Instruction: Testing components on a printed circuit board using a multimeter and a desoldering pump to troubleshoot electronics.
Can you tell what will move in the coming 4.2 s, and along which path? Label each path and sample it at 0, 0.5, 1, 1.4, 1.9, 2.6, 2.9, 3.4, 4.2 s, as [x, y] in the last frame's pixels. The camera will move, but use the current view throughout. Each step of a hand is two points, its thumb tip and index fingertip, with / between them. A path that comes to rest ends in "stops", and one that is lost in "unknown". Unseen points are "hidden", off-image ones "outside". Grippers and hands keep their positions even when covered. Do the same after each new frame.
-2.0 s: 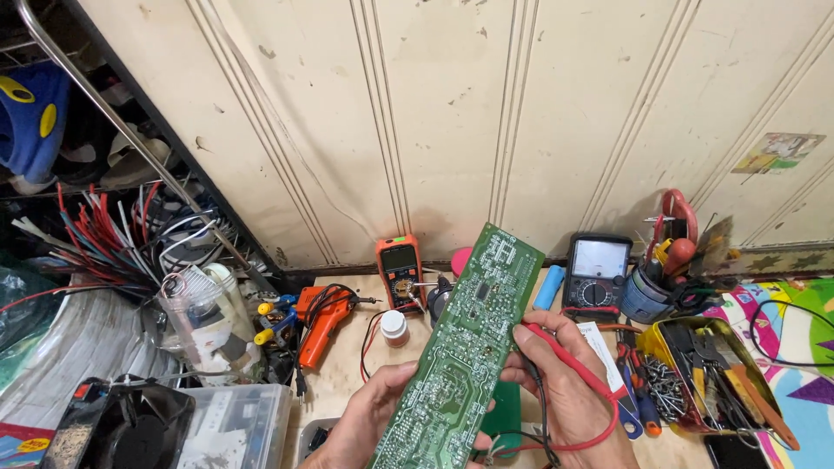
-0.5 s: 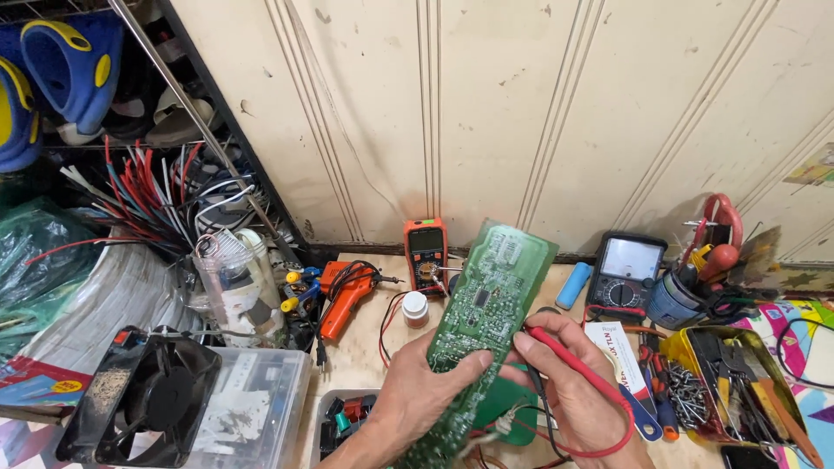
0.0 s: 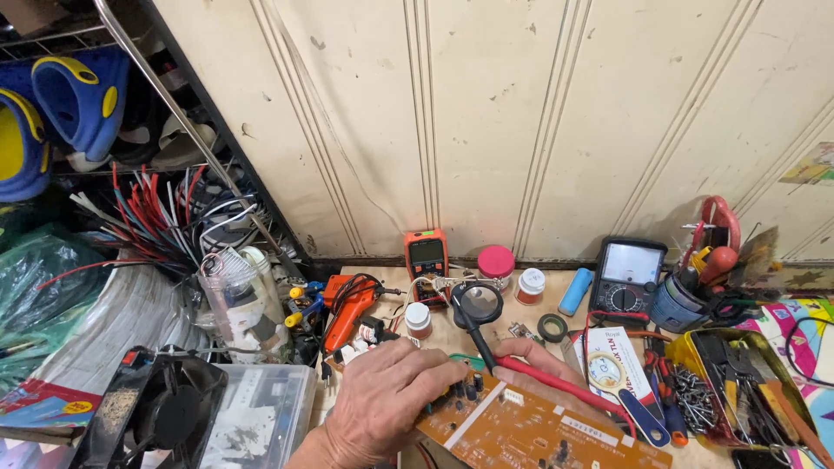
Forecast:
long green and brown circuit board: [508, 423] [507, 441] [505, 439] [449, 360] [453, 364] [464, 364] [461, 368] [465, 367] [499, 413]
red multimeter probe: [541, 378] [550, 383] [551, 387] [548, 374] [552, 373] [544, 384] [542, 387] [546, 389] [581, 389]
black multimeter probe: [480, 341] [482, 343] [480, 346] [512, 390] [514, 384] [522, 410] [523, 414] [524, 418] [520, 351]
left hand: [450, 385]/[465, 361] [472, 425]/[490, 377] [470, 416]/[488, 377] [470, 362]/[470, 359] [461, 358]/[474, 360] [472, 368]/[483, 372] [472, 371]/[484, 377] [476, 386]/[488, 379] [483, 397]/[488, 348]
right hand: [508, 372]/[494, 349] [504, 377]/[496, 354] [500, 379]/[493, 360] [501, 366]/[499, 346] [505, 360]/[503, 344] [491, 365]/[499, 359] [488, 369]/[495, 365] [491, 369]/[499, 363] [526, 382]/[526, 357]

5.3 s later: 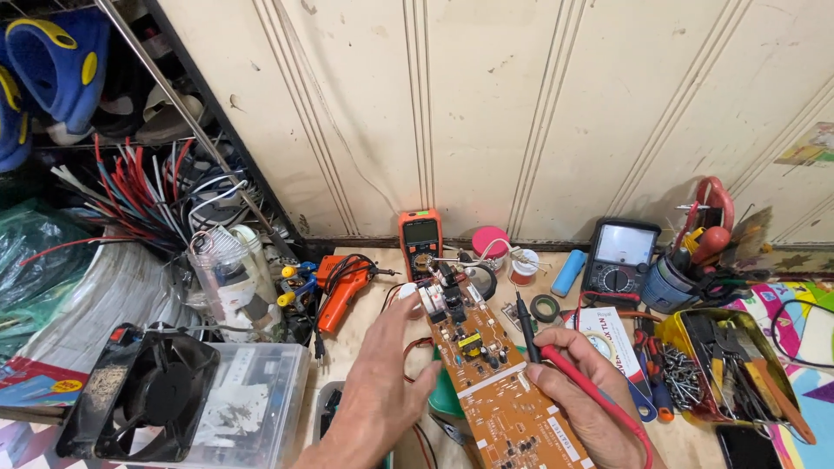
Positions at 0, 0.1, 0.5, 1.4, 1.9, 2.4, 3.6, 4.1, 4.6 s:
long green and brown circuit board: [489, 378] [491, 378] [496, 406] [490, 366] [500, 386] [498, 395] stops
red multimeter probe: [580, 380] [583, 382] [594, 418] outside outside outside [499, 393] [510, 396] [508, 398]
black multimeter probe: [526, 328] [531, 331] [557, 367] [711, 419] [530, 435] [506, 435] [427, 405] stops
left hand: [437, 364]/[424, 302] [448, 368]/[422, 328] [482, 414]/[482, 387] [449, 418]/[488, 371] [450, 439]/[488, 389] [493, 457]/[490, 410] [446, 394]/[456, 389] stops
right hand: [528, 367]/[533, 345] [531, 370]/[537, 347] [563, 396]/[565, 375] [706, 461]/[722, 444] outside/[543, 455] [513, 464]/[518, 458] [496, 389]/[503, 385] stops

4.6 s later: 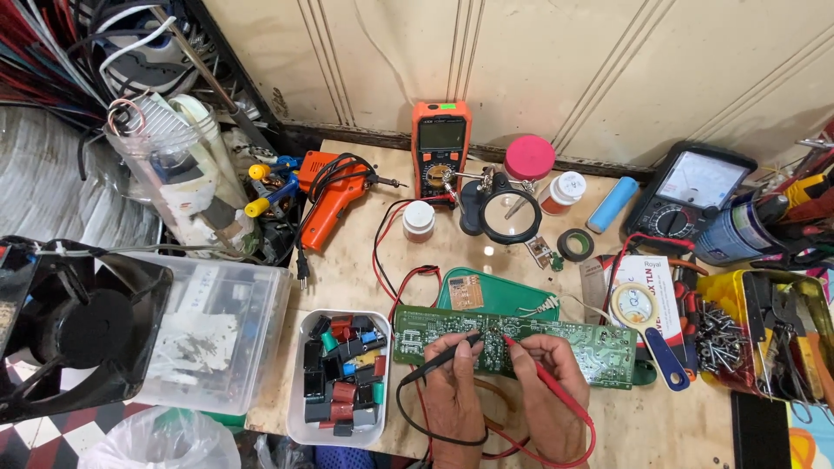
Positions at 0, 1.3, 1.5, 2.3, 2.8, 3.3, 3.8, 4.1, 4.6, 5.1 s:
long green and brown circuit board: [513, 345] [513, 345] [513, 345] [513, 345] [512, 355] [557, 394] [518, 402] [506, 396] [516, 389] [522, 398]
red multimeter probe: [542, 374] [546, 373] [546, 373] outside [694, 462] [656, 467] stops
black multimeter probe: [439, 360] [439, 357] [440, 357] [665, 426] [647, 425] [631, 458] stops
left hand: [461, 348]/[467, 339] [463, 346]/[469, 339] [463, 347]/[470, 339] [595, 424]/[599, 340] [495, 391]/[521, 319] outside/[563, 440] [513, 401]/[523, 404] [510, 409]/[517, 391] [525, 429]/[523, 333] [539, 459]/[543, 441]
right hand: [516, 347]/[520, 346] [519, 347]/[522, 346] [519, 348]/[523, 346] [677, 449]/[650, 405] [671, 464]/[645, 422] [789, 383]/[722, 343] [712, 299]/[675, 294] [691, 285]/[652, 281] [684, 297]/[659, 279] [677, 296]/[655, 270]

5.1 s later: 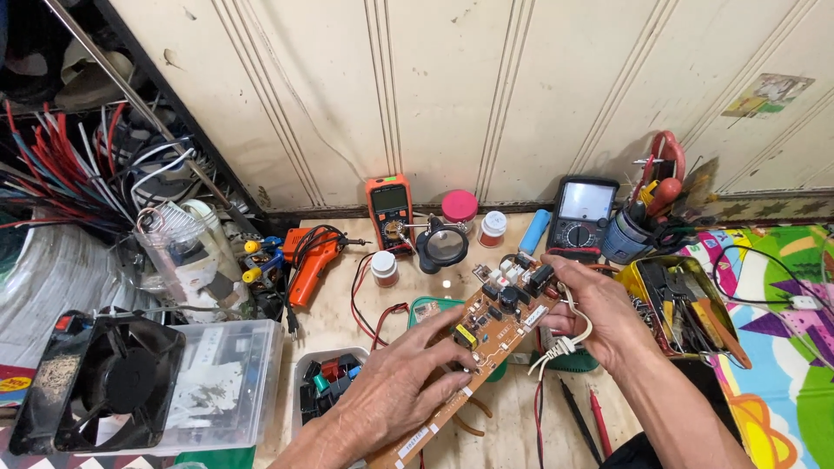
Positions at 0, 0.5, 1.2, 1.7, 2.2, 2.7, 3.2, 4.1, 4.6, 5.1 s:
long green and brown circuit board: [463, 358] [482, 355] [454, 365] [474, 355] [475, 363] [477, 363] [491, 357] [251, 362] [273, 365] [238, 367]
green lidded box: [437, 319] [437, 319] [437, 319] [437, 319] [437, 319] [437, 319] [437, 319] [459, 340] [481, 338] [503, 339]
orange-handled cutting pliers: [472, 416] [472, 416] [472, 416] hidden hidden hidden hidden hidden [438, 392] [418, 382]
left hand: [464, 375]/[470, 368] [479, 410]/[485, 373] [442, 371]/[439, 347] [458, 368]/[449, 358] [458, 379]/[452, 357] [460, 376]/[453, 361] [474, 368]/[460, 349] [221, 404]/[206, 371] [236, 409]/[233, 375] [209, 429]/[194, 397]
right hand: [553, 266]/[543, 256] [550, 256]/[536, 274] [533, 312]/[537, 300] [525, 338]/[529, 322] [527, 341]/[529, 322] [530, 340]/[532, 324] [566, 299]/[566, 304] [393, 367]/[395, 339] [427, 366]/[423, 334] [412, 375]/[417, 334]

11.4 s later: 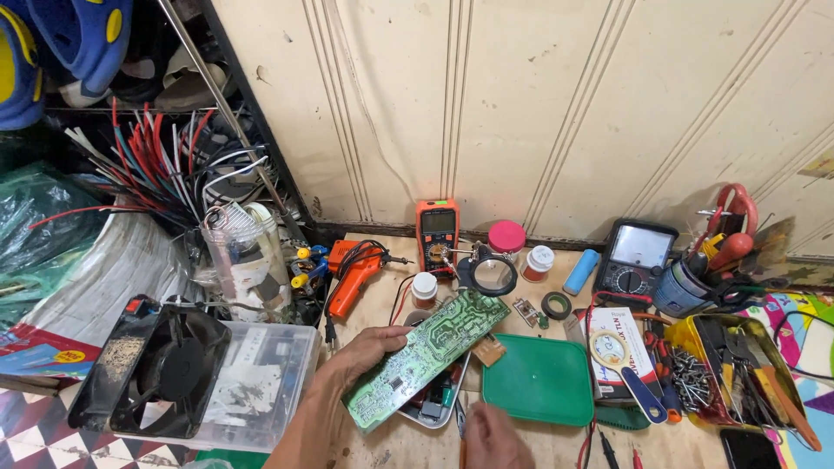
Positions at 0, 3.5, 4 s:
long green and brown circuit board: [425, 358] [455, 334] [455, 334]
left hand: [404, 343]/[414, 331] [418, 231]/[416, 219] [419, 235]/[411, 225]

